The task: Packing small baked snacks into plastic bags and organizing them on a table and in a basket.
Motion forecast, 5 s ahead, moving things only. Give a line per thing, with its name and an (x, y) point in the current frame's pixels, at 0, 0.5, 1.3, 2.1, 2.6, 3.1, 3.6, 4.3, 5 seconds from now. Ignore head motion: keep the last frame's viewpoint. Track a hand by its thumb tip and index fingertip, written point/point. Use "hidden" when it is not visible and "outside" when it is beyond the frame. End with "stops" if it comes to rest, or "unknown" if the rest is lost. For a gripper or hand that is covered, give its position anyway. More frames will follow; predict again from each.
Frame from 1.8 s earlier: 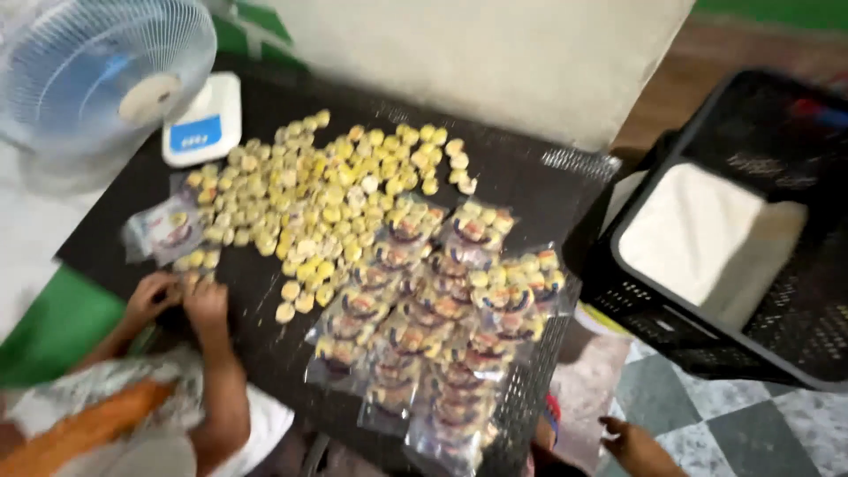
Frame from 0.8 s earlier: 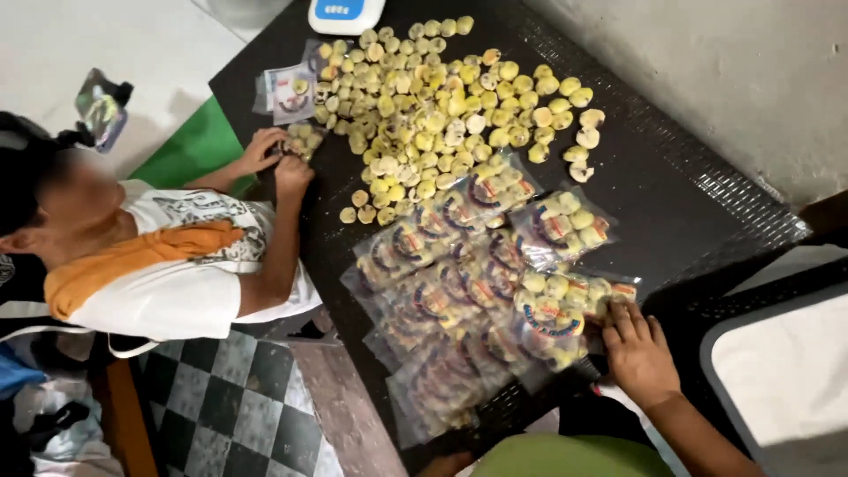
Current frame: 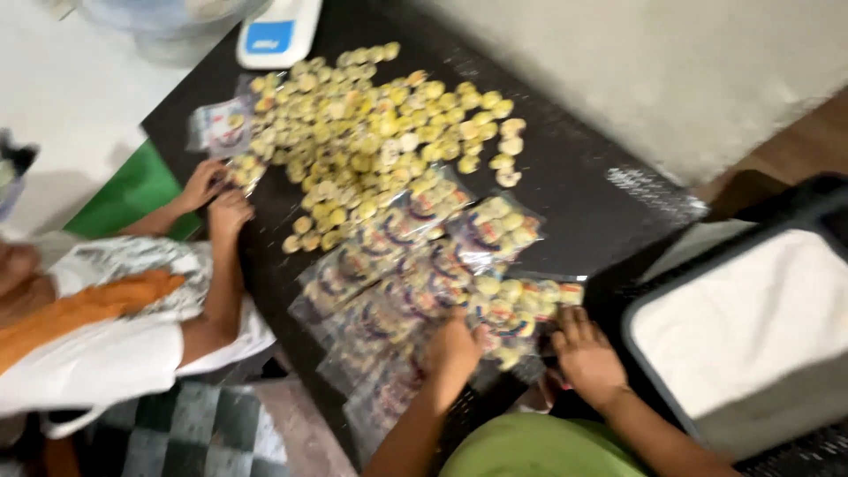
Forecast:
clear printed bags of yellow snacks: (523, 313) (525, 296) (538, 296) (542, 284) (609, 257) (815, 328) hidden hidden hidden
left hand: (480, 328)/(464, 314) (509, 301)/(509, 304) (534, 331)/(494, 293) (536, 274)/(535, 273) (609, 297)/(624, 292) (702, 333)/(720, 296) (659, 324)/(643, 290) (656, 319)/(637, 290) (494, 284)/(487, 245)
right hand: (564, 363)/(558, 333) (552, 345)/(549, 326) (547, 358)/(538, 341) (558, 280)/(564, 261) (620, 272)/(597, 273) outside/(834, 323) (631, 327)/(628, 330) (694, 306)/(645, 304) (673, 310)/(686, 326)

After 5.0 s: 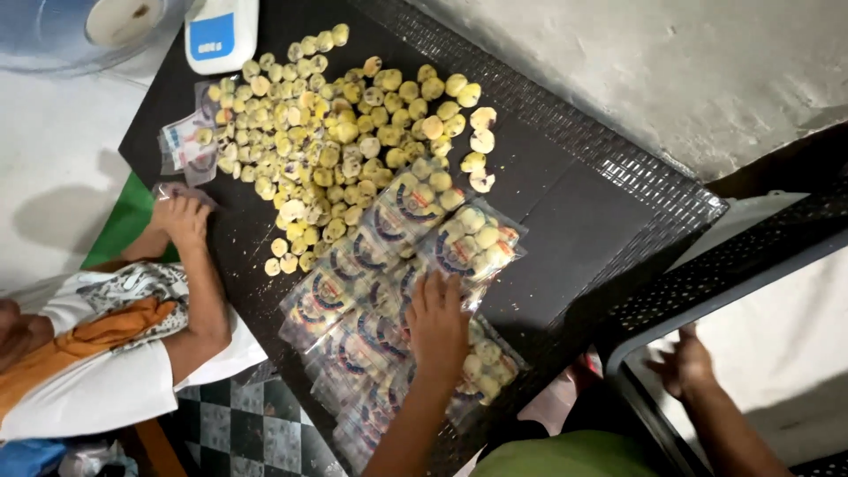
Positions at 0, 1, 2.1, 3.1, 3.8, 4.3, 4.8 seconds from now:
clear printed bag of yellow snacks: (470, 248) (465, 253) (457, 264) (449, 266) (444, 277) (464, 282) (507, 268)
left hand: (468, 315)/(454, 278) (411, 294)/(390, 274) (431, 365)/(432, 353) (407, 344)/(391, 340) (416, 328)/(414, 322) (437, 266)/(444, 266) (534, 294)/(539, 302)
right hand: (686, 318)/(704, 331) (458, 280)/(452, 266) (466, 294)/(447, 277) (446, 300)/(434, 285) (436, 316)/(419, 296) (469, 267)/(462, 267) (706, 332)/(718, 310)

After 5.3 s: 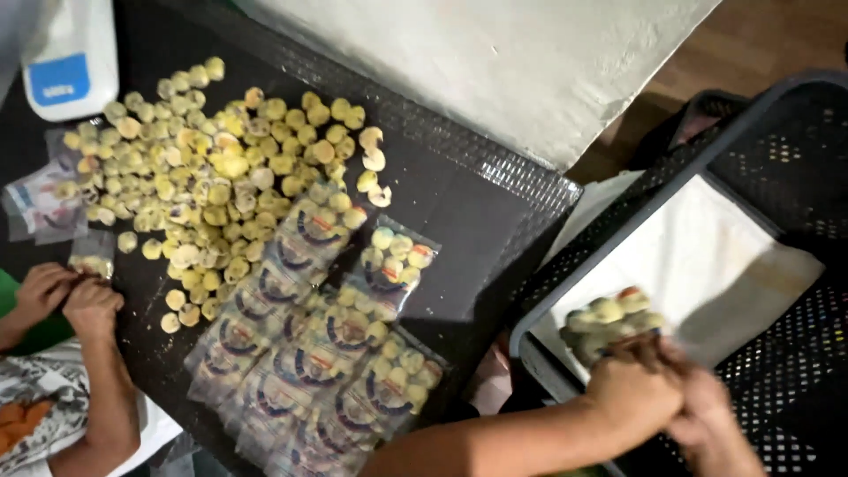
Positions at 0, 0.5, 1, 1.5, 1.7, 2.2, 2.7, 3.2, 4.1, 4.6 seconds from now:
clear printed bags of yellow snacks: hidden hidden hidden hidden hidden hidden (525, 308) (543, 302) hidden hidden
clear printed bag of yellow snacks: (612, 329) (560, 338) (565, 328) hidden hidden hidden (580, 324) (597, 312) (586, 325) (578, 326)
left hand: (664, 379)/(656, 370) (619, 424)/(623, 413) (481, 402)/(485, 384) (465, 407)/(466, 389) (471, 409)/(471, 392) (596, 341)/(596, 336) (580, 302)/(571, 296) (602, 300)/(581, 290) (598, 277)/(588, 279) (579, 291)/(572, 291)
right hand: (659, 345)/(640, 339) (570, 309)/(555, 318) (602, 299)/(570, 316) (592, 292)/(563, 303) (598, 295)/(566, 309) (585, 315)/(565, 323) (612, 318)/(591, 323) (610, 301)/(597, 309) (590, 323)/(583, 313) (601, 323)/(595, 318)

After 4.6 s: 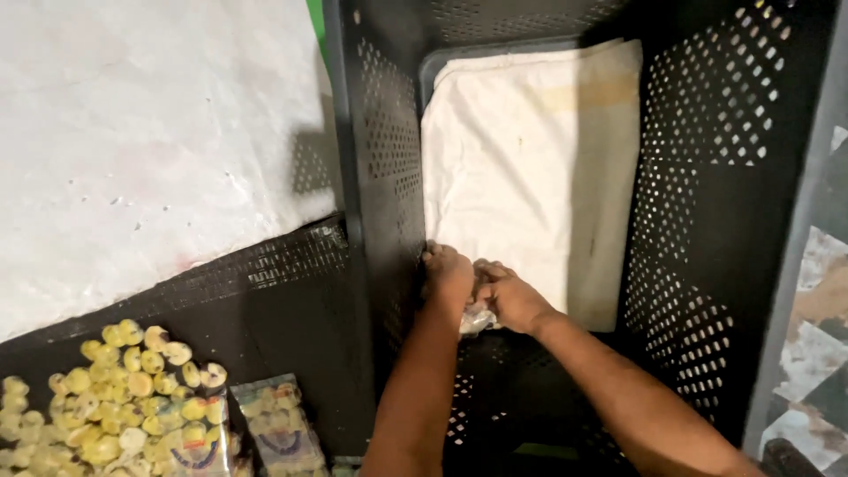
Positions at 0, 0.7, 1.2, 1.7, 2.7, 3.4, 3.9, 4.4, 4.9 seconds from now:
clear printed bag of yellow snacks: (477, 313) (477, 295) (471, 299) (470, 292) (469, 301) (471, 301) (470, 312) (478, 394) outside
left hand: (460, 270)/(458, 272) (468, 292)/(454, 289) (463, 294)/(461, 284) (471, 310)/(458, 302) (452, 332)/(455, 346) (460, 334)/(462, 346) (456, 320)/(451, 319) outside/(372, 418) outside
right hand: (483, 307)/(475, 306) (485, 301)/(500, 273) (482, 321)/(477, 276) (467, 313)/(477, 282) (483, 301)/(469, 286) (489, 304)/(472, 291) (485, 324)/(470, 303) (512, 403)/(480, 372) outside

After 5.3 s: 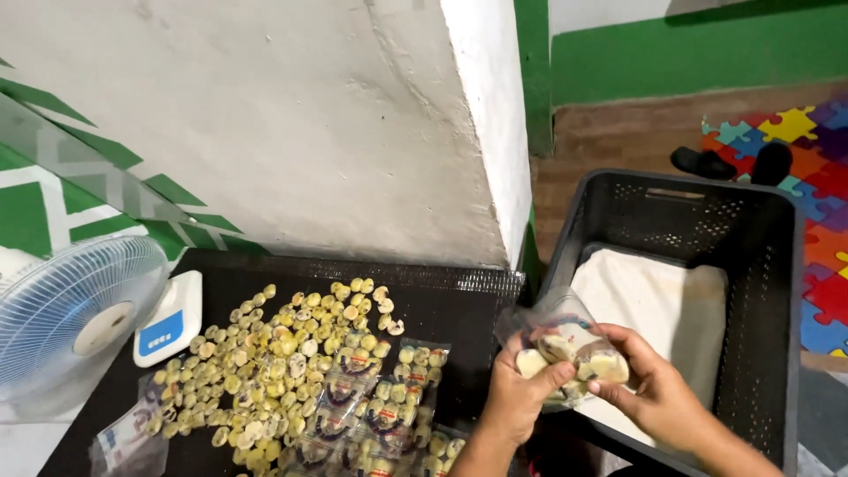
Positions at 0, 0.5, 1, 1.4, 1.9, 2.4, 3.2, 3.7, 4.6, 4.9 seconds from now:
clear printed bag of yellow snacks: (563, 352) (552, 379) (564, 387) (579, 394) (592, 402) (563, 338) (613, 313) (564, 379) (569, 360) (568, 370)
left hand: (572, 366)/(554, 335) (562, 388)/(542, 351) (543, 371)/(551, 370) (578, 387)/(559, 356) (576, 385)/(571, 385) (549, 353)/(557, 339) (561, 371)/(528, 327) (482, 404)/(463, 393) (568, 383)/(557, 388) (564, 387)/(561, 395)
right hand: (592, 386)/(592, 331) (586, 390)/(591, 384) (582, 389)/(575, 363) (578, 412)/(571, 372) (587, 394)/(578, 372) (600, 364)/(614, 318) (623, 305)/(605, 293) (564, 368)/(577, 366) (563, 343)/(563, 357) (568, 382)/(577, 377)

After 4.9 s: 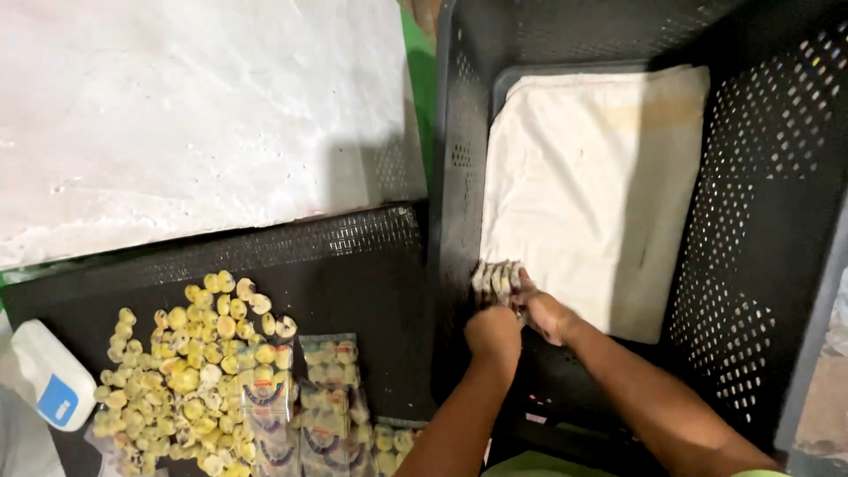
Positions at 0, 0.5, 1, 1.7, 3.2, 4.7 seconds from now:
clear printed bag of yellow snacks: (394, 448) (394, 448) (394, 448) (394, 448) outside outside
left hand: (508, 325)/(506, 334) (501, 311)/(501, 324) (500, 335)/(495, 309) outside/(376, 464) outside outside
right hand: (514, 298)/(524, 271) (505, 311)/(514, 279) (495, 296)/(517, 280) (524, 266)/(496, 289) outside outside

